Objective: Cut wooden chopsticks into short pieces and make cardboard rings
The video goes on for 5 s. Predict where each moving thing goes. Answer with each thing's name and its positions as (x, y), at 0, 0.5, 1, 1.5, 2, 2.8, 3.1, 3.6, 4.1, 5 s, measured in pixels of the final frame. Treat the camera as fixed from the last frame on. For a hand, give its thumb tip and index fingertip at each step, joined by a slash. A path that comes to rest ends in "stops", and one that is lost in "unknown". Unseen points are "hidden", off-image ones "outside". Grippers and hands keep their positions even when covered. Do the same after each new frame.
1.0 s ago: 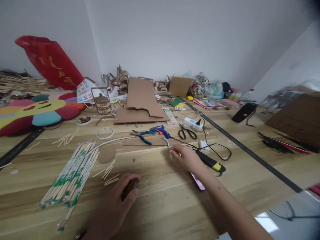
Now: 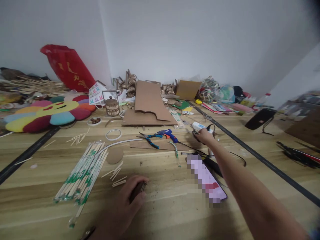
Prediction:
cardboard disc with corrugated rim: (138, 191) (131, 195) (134, 199) (135, 200) (137, 200) (135, 195) (133, 188) (136, 187) (137, 189) (144, 200)
black scissors: (198, 135) (162, 184) (161, 191) (160, 194) (159, 195) (159, 193) (167, 173) (166, 179) (165, 178) (166, 174)
left hand: (144, 192)/(148, 183) (139, 197)/(139, 176) (143, 200)/(143, 179) (143, 204)/(143, 181) (143, 202)/(145, 180) (142, 196)/(144, 178) (138, 189)/(141, 177) (139, 189)/(142, 178) (140, 190)/(144, 179) (151, 208)/(151, 185)
right hand: (194, 131)/(198, 129) (152, 194)/(155, 177) (154, 194)/(155, 182) (154, 195)/(154, 185) (155, 193)/(154, 185) (154, 195)/(155, 186) (162, 174)/(162, 169) (166, 177)/(162, 172) (169, 179)/(168, 177) (158, 186)/(158, 188)

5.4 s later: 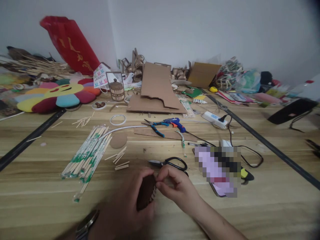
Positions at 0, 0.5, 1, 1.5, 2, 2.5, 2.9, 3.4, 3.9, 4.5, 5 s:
cardboard disc with corrugated rim: (147, 191) (148, 189) (151, 176) (150, 184) (153, 185) (149, 184) (150, 175) (145, 173) stops
black scissors: (170, 165) (170, 165) (170, 165) (170, 165) (170, 165) (171, 170) (175, 158) (175, 160) (176, 162) (179, 163) (196, 178)
flat cardboard disc: (118, 140) (118, 140) (118, 140) (118, 140) (118, 140) (118, 140) (118, 140) (118, 140) (118, 140) (121, 139) (122, 157)
left hand: (151, 201)/(155, 176) (152, 196)/(154, 171) (144, 177)/(142, 159) (148, 172)/(152, 174) (153, 198)/(152, 165) (150, 194)/(151, 167) (151, 186)/(150, 165) (119, 161)/(119, 164) (120, 158)/(121, 161) (123, 144)/(119, 138) (121, 163)/(119, 154)
right hand: (156, 183)/(159, 185) (156, 180)/(158, 181) (158, 171)/(164, 169) (155, 173)/(153, 176) (153, 174)/(150, 173) (178, 173)/(169, 162) (179, 162)/(177, 159) (180, 163)/(178, 162) (181, 164)/(179, 163) (181, 163)/(179, 161) (142, 191)/(142, 159)

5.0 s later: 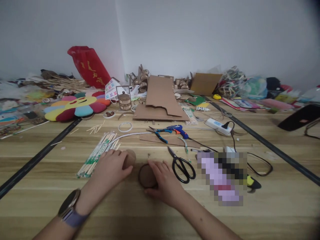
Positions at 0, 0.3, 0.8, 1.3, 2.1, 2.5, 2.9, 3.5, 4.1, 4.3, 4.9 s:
cardboard disc with corrugated rim: (148, 176) (160, 156) (157, 156) stops
flat cardboard disc: (129, 159) (147, 190) stops
long thin cardboard strip: (139, 133) (139, 133) (139, 134) (123, 110) (185, 148) (179, 154) (190, 171) (191, 173) (202, 208) (198, 201) (192, 183)
left hand: (128, 165)/(126, 158) (143, 204)/(145, 192) (117, 141)/(116, 142) (119, 135)/(118, 139) (155, 165)/(150, 175) (154, 165)/(153, 173) (152, 173)/(157, 177) (154, 174)/(149, 178) (149, 175)/(146, 180) (151, 180)/(148, 185) (151, 182)/(149, 190)
right hand: (147, 193)/(146, 162) (159, 164)/(161, 146) (156, 165)/(155, 153) (160, 163)/(155, 160) (176, 147)/(173, 151) (158, 170)/(158, 173) (159, 169)/(154, 166) (158, 172)/(154, 167) (156, 178)/(153, 179) (158, 177)/(154, 182) (159, 182)/(156, 186)

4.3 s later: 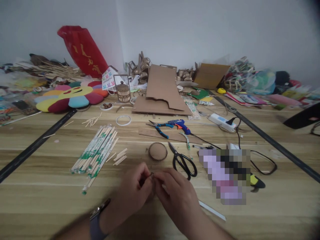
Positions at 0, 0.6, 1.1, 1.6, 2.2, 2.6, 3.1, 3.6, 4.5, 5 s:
long thin cardboard strip: (203, 205) (196, 184) (196, 184) (199, 189) (198, 190) (154, 157) (158, 150) (154, 151) (149, 167) (148, 170)
white backing strip: hidden hidden hidden hidden hidden (166, 157) (183, 150) (166, 153) (160, 165) (179, 159)
left hand: (151, 178)/(147, 184) (150, 181)/(148, 189) (150, 181)/(148, 189) (151, 180)/(151, 189) (152, 179)/(150, 187) (134, 154)/(133, 159) (130, 149)/(129, 151) (127, 149)/(123, 152) (153, 168)/(155, 163) (150, 169)/(154, 164)
right hand: (158, 177)/(153, 181) (159, 181)/(156, 185) (160, 180)/(156, 185) (160, 180)/(156, 183) (161, 178)/(159, 182) (173, 155)/(172, 161) (214, 136)/(216, 133) (172, 155)/(168, 150) (159, 166)/(159, 164) (159, 166)/(158, 170)

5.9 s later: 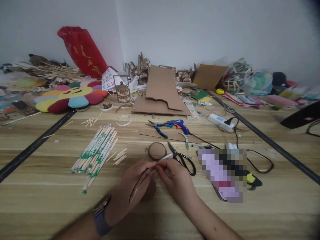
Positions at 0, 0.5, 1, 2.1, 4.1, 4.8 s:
long thin cardboard strip: (148, 171) (148, 172) (148, 169) (148, 174) (135, 159) (143, 162)
white backing strip: (167, 157) (160, 156) (164, 157) (164, 158) hidden hidden
left hand: (151, 170)/(158, 166) (153, 171)/(160, 167) (150, 169)/(155, 163) (153, 173)/(162, 164) (151, 160)/(147, 156) (153, 164)/(153, 161)
right hand: (159, 166)/(156, 169) (160, 166)/(156, 170) (159, 166)/(156, 169) (159, 166)/(157, 171) (272, 141)/(269, 140) (164, 162)/(159, 153)

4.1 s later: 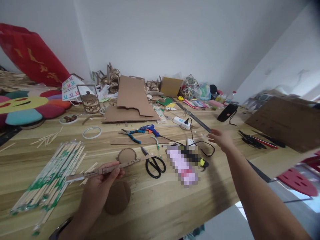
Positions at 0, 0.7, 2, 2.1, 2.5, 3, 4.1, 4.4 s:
flat cardboard disc: (118, 197) (118, 197) (107, 178) (107, 179) (108, 181) (105, 182) (108, 180) (109, 181)
long thin cardboard strip: (105, 171) (115, 172) (122, 183) stops
left hand: (122, 167)/(119, 164) (124, 171)/(125, 168) (107, 179)/(114, 176) (108, 179)/(115, 175) (109, 182)/(115, 181) (107, 181)/(111, 182) (111, 182)/(114, 182) (111, 182)/(114, 183)
right hand: (210, 133)/(209, 132) (135, 166)/(130, 158) (135, 176)/(133, 180) (135, 177)/(131, 181) stops

